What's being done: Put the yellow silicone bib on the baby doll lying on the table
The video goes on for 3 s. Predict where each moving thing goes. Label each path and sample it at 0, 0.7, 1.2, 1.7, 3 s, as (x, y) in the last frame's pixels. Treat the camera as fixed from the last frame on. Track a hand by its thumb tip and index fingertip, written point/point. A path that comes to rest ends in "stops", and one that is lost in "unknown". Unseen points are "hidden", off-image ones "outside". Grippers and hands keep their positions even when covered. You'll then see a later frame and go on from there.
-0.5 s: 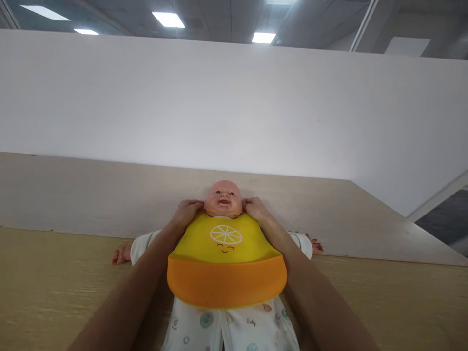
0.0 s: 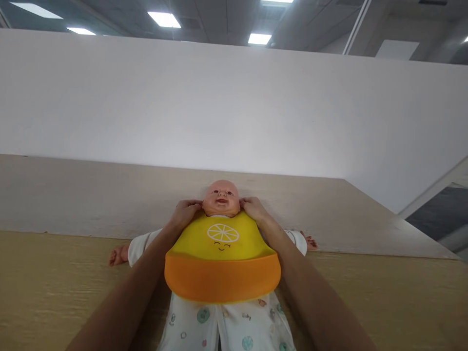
yellow silicone bib with orange pocket: (222, 253) (220, 246) stops
right hand: (241, 208)/(234, 209) (246, 218)/(243, 207) (244, 211)/(244, 204) (256, 229)/(254, 219) (293, 282)/(282, 254)

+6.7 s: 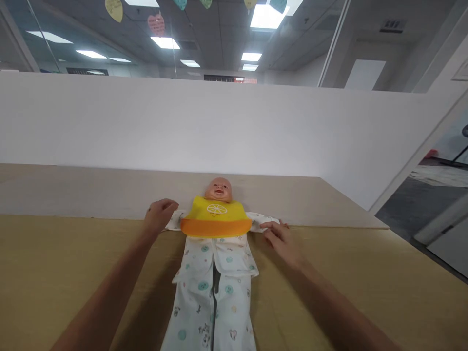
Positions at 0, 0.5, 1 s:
yellow silicone bib with orange pocket: (216, 216) (216, 216) (216, 228)
baby doll in white pajamas: (216, 238) (216, 238) (217, 250)
left hand: (178, 210)/(179, 212) (204, 192)/(207, 197) (204, 195)/(210, 196)
right hand: (265, 240)/(258, 231) (234, 193)/(229, 198) (236, 195)/(231, 197)

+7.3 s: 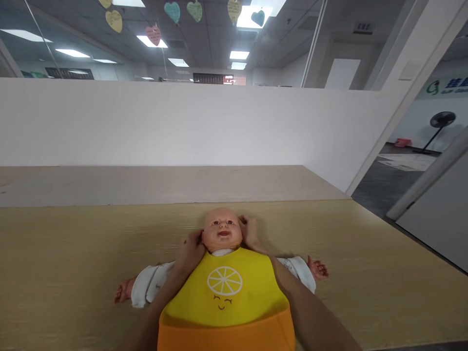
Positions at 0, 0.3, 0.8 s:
left hand: (202, 244)/(210, 239) (202, 243)/(211, 238) (192, 234)/(191, 220)

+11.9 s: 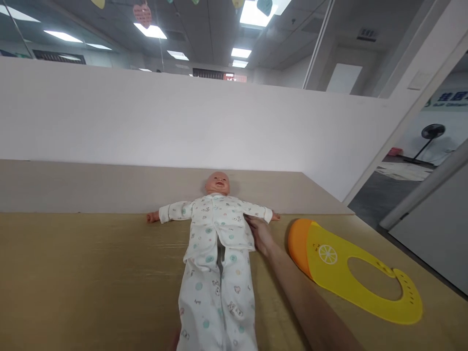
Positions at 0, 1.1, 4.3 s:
yellow silicone bib with orange pocket: (338, 263) (338, 263) outside
right hand: (249, 219)/(245, 217) (260, 255)/(253, 249) (435, 314)/(385, 270)

